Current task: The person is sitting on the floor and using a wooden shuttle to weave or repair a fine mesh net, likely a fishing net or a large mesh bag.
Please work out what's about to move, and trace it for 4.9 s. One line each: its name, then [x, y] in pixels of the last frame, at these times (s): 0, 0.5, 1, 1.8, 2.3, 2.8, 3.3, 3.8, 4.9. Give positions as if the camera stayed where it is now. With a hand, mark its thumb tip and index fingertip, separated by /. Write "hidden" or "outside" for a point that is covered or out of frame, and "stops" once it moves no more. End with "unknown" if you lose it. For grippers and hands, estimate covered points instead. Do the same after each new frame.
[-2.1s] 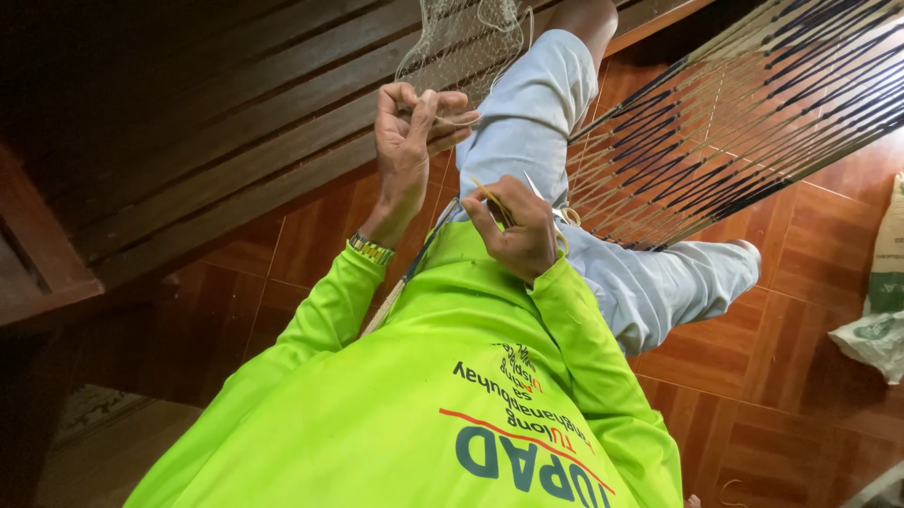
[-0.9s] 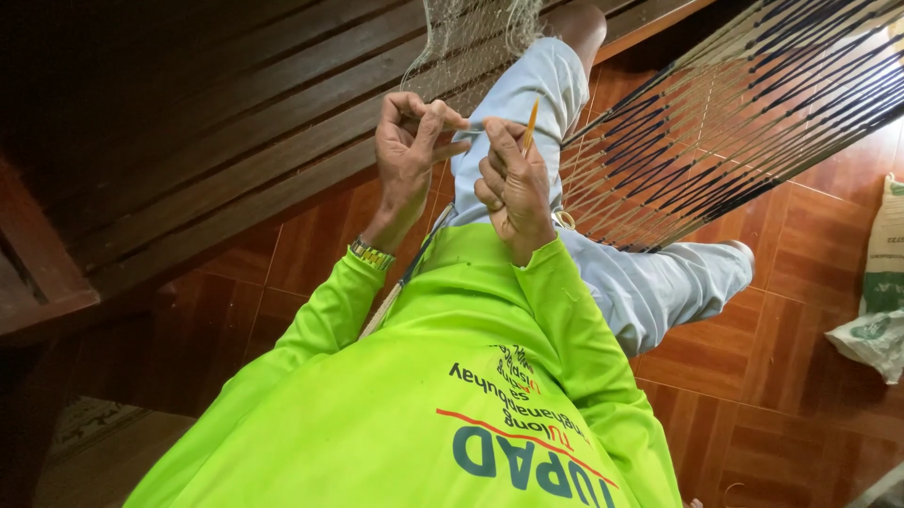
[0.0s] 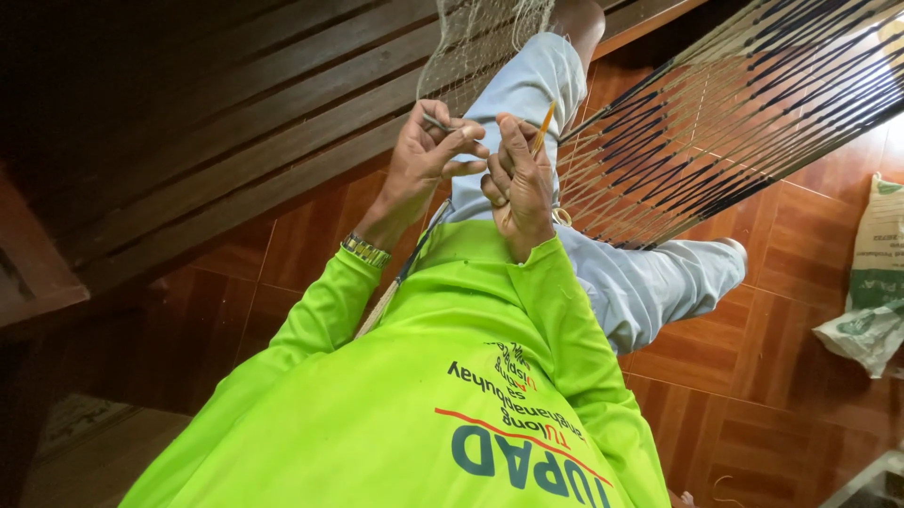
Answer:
yellow wooden netting shuttle: [535, 148] [536, 149] [532, 150] [531, 146] [514, 154] [552, 144] [532, 98] [527, 103] [493, 123]
white fine mesh fishing net: [477, 49] [480, 49] [484, 45] [450, 43] [452, 49] [455, 43] [465, 47] [472, 49] [491, 49]
left hand: [470, 127]/[447, 118] [471, 120]/[450, 114] [479, 123]/[457, 115] [419, 97]/[423, 102] [422, 97]/[428, 103] [424, 99]/[427, 107] [433, 105]/[439, 111] [441, 107]/[446, 114] [463, 120]/[468, 122]
right hand: [510, 122]/[502, 117] [507, 125]/[502, 120] [504, 125]/[499, 117] [522, 138]/[496, 126] [517, 173]/[499, 174] [541, 150]/[551, 155] [542, 108]/[533, 92] [528, 105]/[522, 101] [504, 123]/[494, 105]

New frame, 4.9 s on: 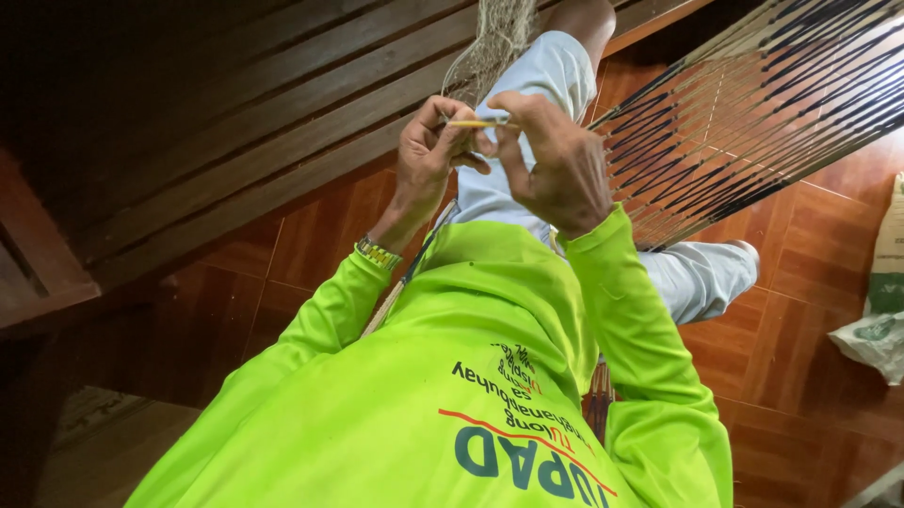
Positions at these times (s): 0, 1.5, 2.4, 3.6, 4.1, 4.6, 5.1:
yellow wooden netting shuttle: [494, 124] [510, 147] [501, 134] [611, 145] [611, 149] [599, 153] [596, 147]
white fine mesh fishing net: [493, 49] [457, 40] [460, 37] [546, 11] [558, 7] [540, 7] outside
left hand: [465, 121]/[470, 123] [427, 99]/[427, 101] [444, 105]/[438, 105] [520, 110]/[512, 89] [523, 97]/[513, 74] [504, 104]/[491, 82] [487, 99]/[489, 94]
right hand: [506, 124]/[496, 107] [489, 141]/[485, 139] [496, 117]/[462, 114] [584, 116]/[578, 121] [594, 118]/[585, 123] [579, 125]/[573, 129] [573, 121]/[566, 125]

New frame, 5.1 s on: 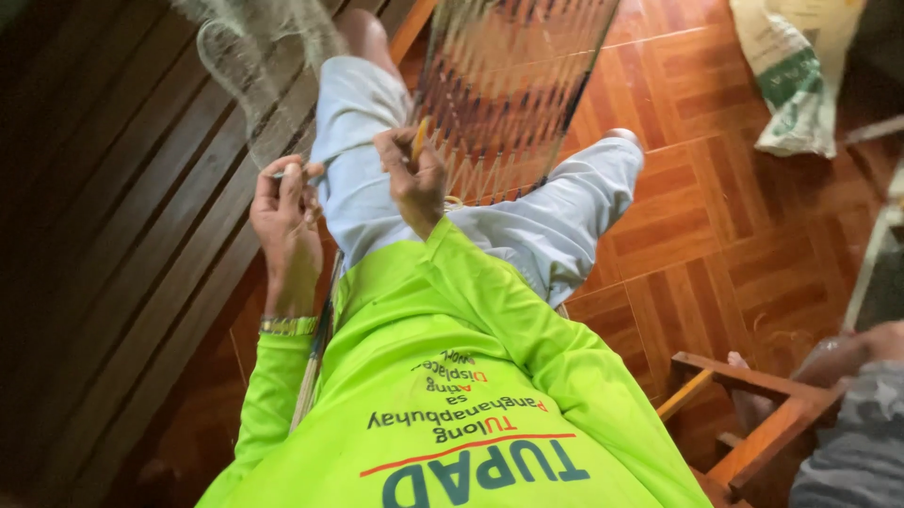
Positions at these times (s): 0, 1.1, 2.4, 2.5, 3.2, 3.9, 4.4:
yellow wooden netting shuttle: [418, 147] [384, 168] [336, 203] [326, 223] [328, 244] [329, 254] [318, 170]
white fine mesh fishing net: [266, 63] [259, 120] [187, 107] [188, 104] [207, 107] [202, 106] [209, 120]
left hand: [294, 166]/[294, 160] [264, 189]/[270, 173] [204, 200]/[227, 187] [190, 199]/[213, 179] [192, 192]/[206, 174] [244, 192]/[210, 174] [244, 200]/[229, 187]
right hand: [382, 138]/[381, 144] [345, 152]/[343, 151] [292, 213]/[281, 200] [292, 235]/[289, 237] [294, 246]/[285, 248] [305, 263]/[307, 267] [315, 174]/[312, 174]

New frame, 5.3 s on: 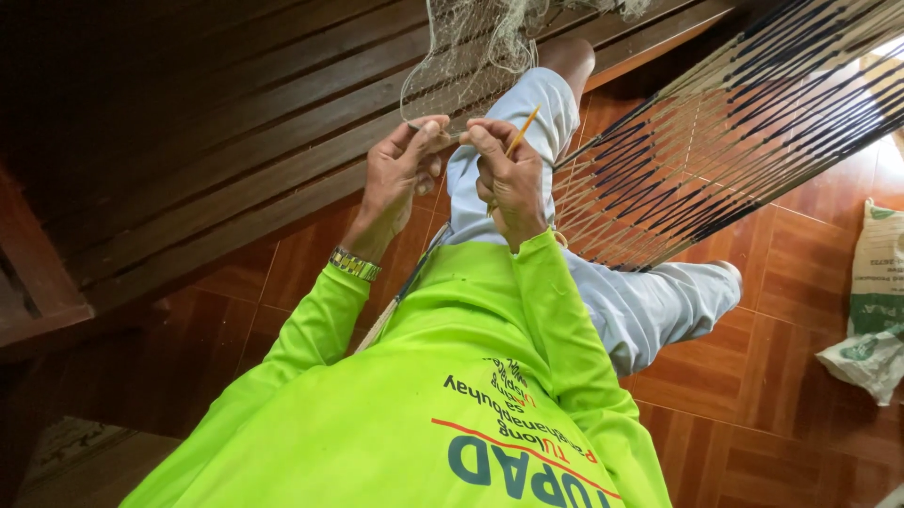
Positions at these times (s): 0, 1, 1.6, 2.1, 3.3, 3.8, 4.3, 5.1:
yellow wooden netting shuttle: [511, 150] [498, 183] [520, 160] [495, 193] [487, 194] [520, 155] [534, 174] [534, 179]
white fine mesh fishing net: [469, 54] [466, 30] [472, 30] [469, 39] [465, 49] [489, 45] [479, 61] [488, 62]
left hand: [434, 128]/[443, 122] [446, 126]/[445, 109] [452, 127]/[450, 108] [448, 124]/[447, 107] [436, 126]/[440, 108] [456, 124]/[463, 106] [444, 128]/[446, 114] [444, 127]/[446, 114]
right hand: [475, 127]/[472, 121] [456, 166]/[454, 148] [475, 142]/[519, 106] [455, 166]/[455, 161] [444, 175]/[443, 169] [515, 103]/[482, 96] [518, 125]/[514, 120] [515, 132]/[510, 130]

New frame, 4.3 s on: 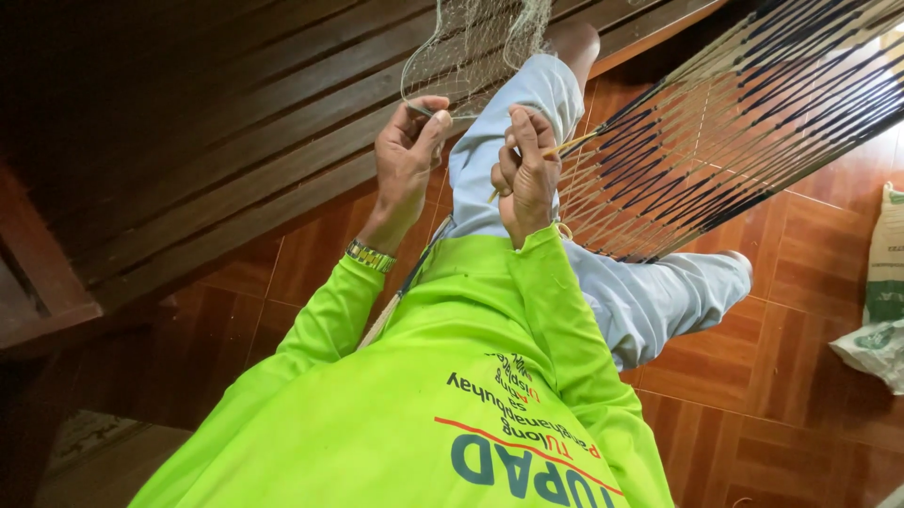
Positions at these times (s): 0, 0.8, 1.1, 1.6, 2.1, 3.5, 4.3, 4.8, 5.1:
yellow wooden netting shuttle: [537, 164] [537, 169] [538, 163] [535, 164] [534, 158] [528, 154] [531, 152] [531, 145] [517, 138]
white fine mesh fishing net: [477, 47] [487, 48] [485, 50] [475, 49] [477, 37] [477, 25] [477, 28] [476, 32] [462, 32]
left hand: [443, 118]/[445, 103] [444, 117]/[445, 103] [433, 112]/[442, 101] [431, 112]/[441, 105] [424, 113]/[432, 100] [421, 105]/[430, 90] stops
right hand: [520, 113]/[516, 108] [516, 121]/[512, 118] [510, 123]/[508, 121] [512, 123]/[509, 124] [505, 121]/[502, 119] [500, 118]/[497, 112] [503, 113]/[500, 108] [501, 104]/[498, 100] [532, 114]/[522, 105]

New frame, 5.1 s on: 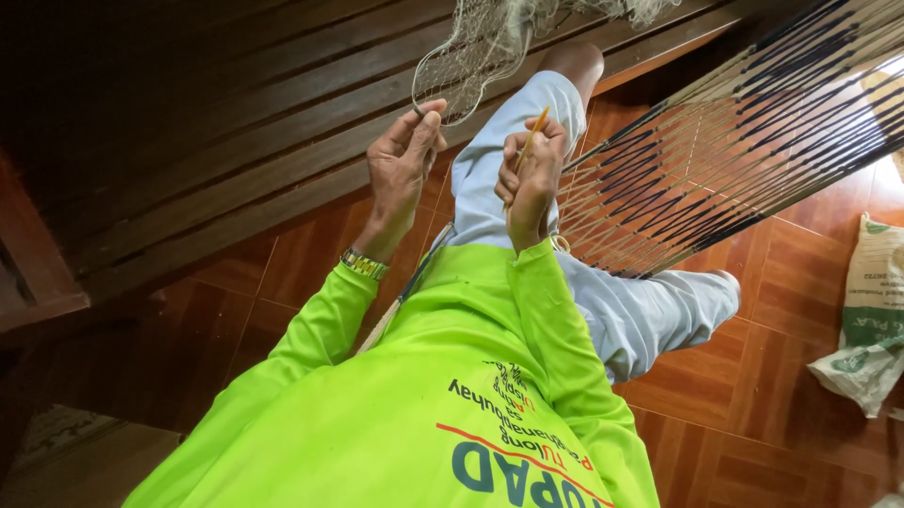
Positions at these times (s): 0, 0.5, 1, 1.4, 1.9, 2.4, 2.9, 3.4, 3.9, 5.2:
yellow wooden netting shuttle: [525, 152] [513, 152] [493, 186] [509, 142] [513, 128] [495, 130] [484, 139] [451, 152] [456, 223] [490, 185]
white fine mesh fishing net: [477, 47] [473, 45] [473, 42] [477, 45] [483, 40] [490, 40] [492, 42] [509, 49] [512, 45] [465, 44]
left hand: [433, 121]/[440, 103] [422, 116]/[431, 102] [419, 113]/[428, 100] [422, 120]/[429, 107] [422, 117]/[433, 105] [431, 120]/[442, 108] [443, 125]/[451, 112] [456, 128]/[463, 113] [462, 133]/[466, 124] [430, 114]/[424, 102]
right hand: [541, 130]/[532, 121] [510, 148]/[505, 122] [491, 192]/[480, 180] [510, 147]/[507, 142] [513, 132]/[510, 122] [500, 134]/[489, 128] [493, 141]/[480, 133] [452, 157]/[453, 141] [442, 227]/[454, 214] [462, 173]/[455, 179]

